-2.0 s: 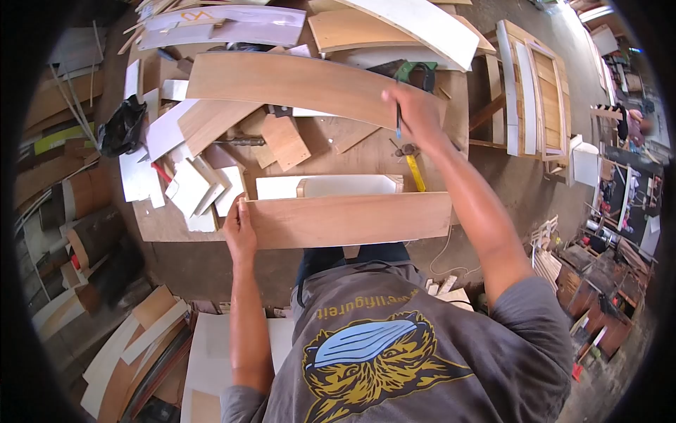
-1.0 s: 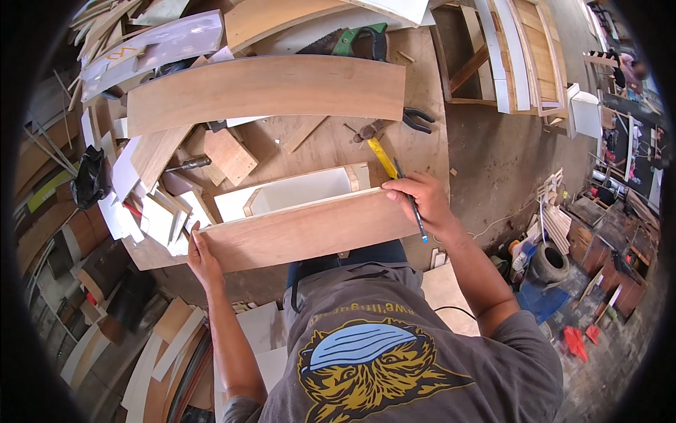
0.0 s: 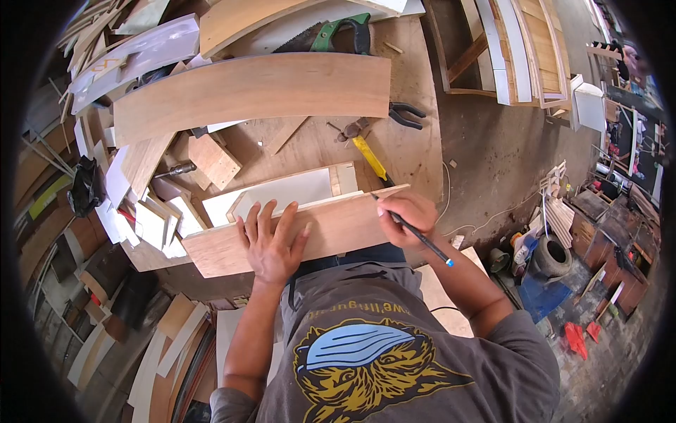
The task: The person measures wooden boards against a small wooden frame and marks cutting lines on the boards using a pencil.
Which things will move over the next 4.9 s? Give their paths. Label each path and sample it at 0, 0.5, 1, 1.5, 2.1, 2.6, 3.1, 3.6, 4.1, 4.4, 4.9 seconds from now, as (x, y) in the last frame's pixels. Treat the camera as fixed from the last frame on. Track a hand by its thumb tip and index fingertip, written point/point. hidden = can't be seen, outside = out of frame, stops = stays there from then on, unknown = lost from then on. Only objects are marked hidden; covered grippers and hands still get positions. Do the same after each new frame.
short reddish plywood board: (300, 231) (300, 233) (300, 233) (300, 232) (301, 232) (300, 231) (298, 232) (275, 202) (270, 156) (271, 150) (271, 150)
long plywood board: (252, 89) (252, 89) (252, 89) (252, 89) (252, 89) (252, 89) (252, 89) (252, 89) (252, 89) (250, 82) (256, 131)
black pencil with blue end: (413, 229) (408, 231) (407, 232) (407, 231) (407, 232) (408, 231) (410, 225) (423, 200) (378, 139) (392, 89) (469, 133)
left hand: (306, 229)/(294, 206) (306, 228)/(293, 206) (306, 228)/(293, 206) (306, 229)/(293, 206) (306, 229)/(293, 207) (304, 230)/(291, 206) (302, 231)/(280, 204) (171, 238)/(146, 232) (169, 174)/(157, 168) (154, 128)/(172, 127) (105, 212)/(114, 188)
right hand: (384, 209)/(383, 204) (380, 212)/(377, 207) (380, 211)/(377, 207) (380, 210)/(378, 207) (379, 212)/(379, 210) (380, 212)/(380, 210) (393, 192)/(389, 177) (410, 147)/(406, 146) (378, 110)/(383, 107) (389, 76)/(388, 79) (449, 100)/(437, 97)

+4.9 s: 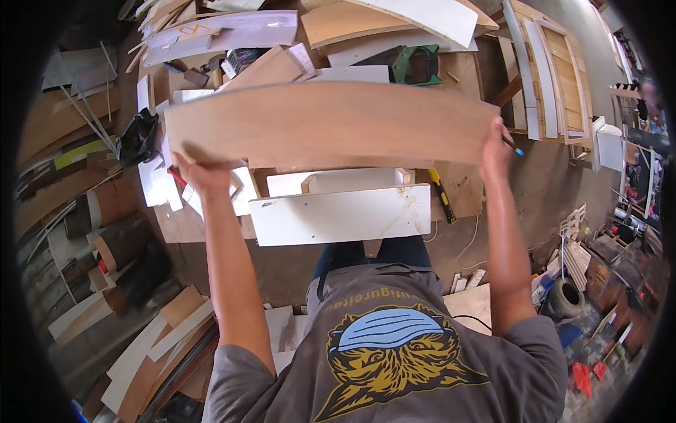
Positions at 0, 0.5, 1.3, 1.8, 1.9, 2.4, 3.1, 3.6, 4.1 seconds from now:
long plywood board: (333, 125) (366, 207) (382, 230) (385, 215) (386, 216) (387, 218) (393, 219) stops
black pencil with blue end: (510, 145) (516, 203) (546, 243) (527, 215) (528, 214) (529, 208) (465, 210) (459, 198) (468, 201)
left hand: (174, 151)/(187, 135) (232, 228)/(224, 217) (219, 230)/(219, 238) (246, 214)/(245, 202) (249, 217)/(245, 201) (251, 216)/(250, 203) (257, 204)/(252, 194) stops
right hand: (497, 117)/(487, 117) (505, 180)/(500, 178) (548, 216)/(530, 231) (519, 195)/(520, 215) (520, 193)/(521, 212) (522, 189)/(523, 208) (462, 186)/(465, 176) (452, 177)/(455, 175) (461, 176)/(464, 165)

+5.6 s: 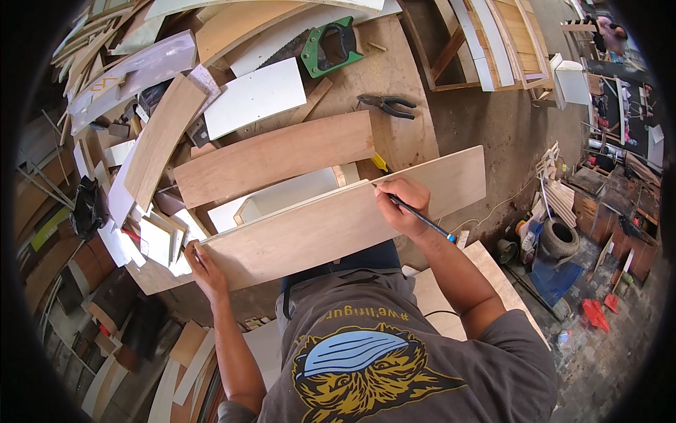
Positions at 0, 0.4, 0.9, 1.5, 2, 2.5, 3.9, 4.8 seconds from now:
long plywood board: (346, 221) (347, 221) (347, 221) (347, 221) (347, 221) (342, 214) (296, 132) (297, 126)
black pencil with blue end: (415, 213) (414, 212) (414, 212) (413, 213) (415, 213) (393, 188) (233, 123) hidden
small white wooden frame: (287, 197) (287, 197) (287, 197) (287, 197) (287, 197) (287, 197) (288, 218) (285, 218)
left hand: (198, 247)/(195, 241) (197, 248)/(195, 241) (197, 248)/(195, 241) (197, 248)/(195, 242) (198, 249)/(194, 241) (200, 251)/(187, 246) (192, 249)/(192, 239) (207, 258)/(216, 249)
right hand: (382, 190)/(385, 190) (381, 191)/(384, 190) (381, 191)/(384, 190) (381, 191)/(384, 191) (380, 191)/(384, 192) (402, 190)/(403, 169) (250, 127)/(249, 117) (183, 162)/(184, 136)

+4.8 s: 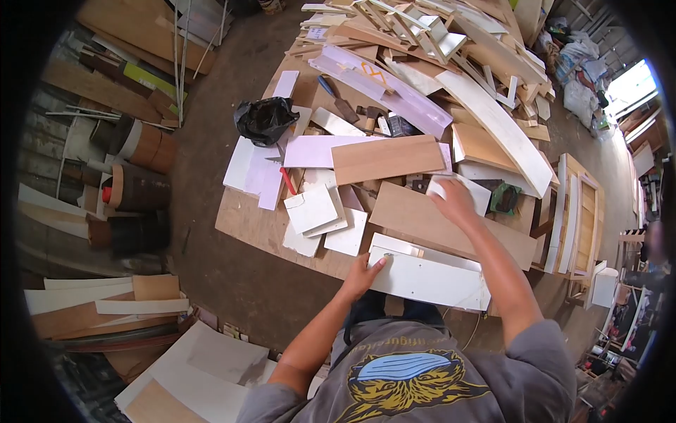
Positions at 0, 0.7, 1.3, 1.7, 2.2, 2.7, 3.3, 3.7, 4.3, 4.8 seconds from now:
long plywood board: (454, 227) (454, 227) (454, 227) (454, 227) (454, 227) (454, 227) (454, 227) (454, 227) (465, 235) (460, 243)
small white wooden frame: (429, 275) (427, 281) (343, 311) (225, 258) (233, 225) (239, 223) stops
left hand: (386, 259)/(380, 258) (386, 271)/(380, 266) (256, 307)/(265, 306) (169, 224)/(171, 231) (188, 198)/(190, 207) (201, 196)/(188, 187) (390, 283)/(385, 278) (426, 250)/(422, 253) (462, 256)/(487, 224) (457, 261)/(479, 235)
right hand: (432, 195)/(438, 181) (483, 296)/(483, 293) (401, 342)/(411, 321) (261, 294)/(268, 266) (263, 246)/(270, 231) (280, 243)/(293, 231) (395, 298)/(397, 302) (456, 299)/(471, 287) (484, 284)/(493, 282) (486, 289)/(490, 282)

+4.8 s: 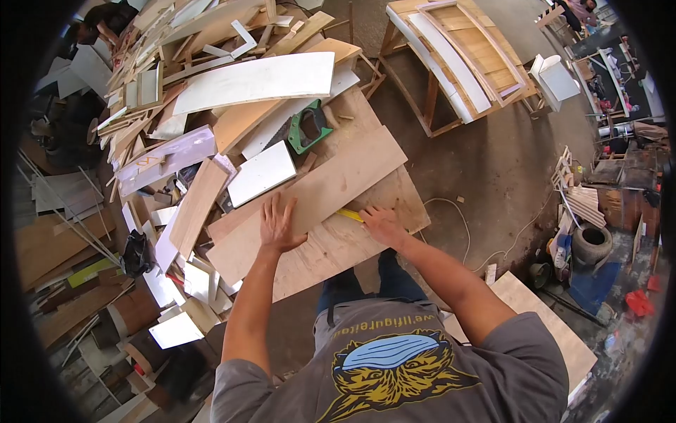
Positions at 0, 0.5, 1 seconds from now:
long plywood board: (312, 203) (333, 238) (306, 246)
hammer with yellow and black handle: (352, 215) (397, 210) (396, 180)
left hand: (302, 234)/(294, 198) (322, 289)/(303, 263) (304, 291)/(283, 267)
right hand: (365, 226)/(364, 217) (398, 214)/(392, 202) (420, 192)/(424, 180)

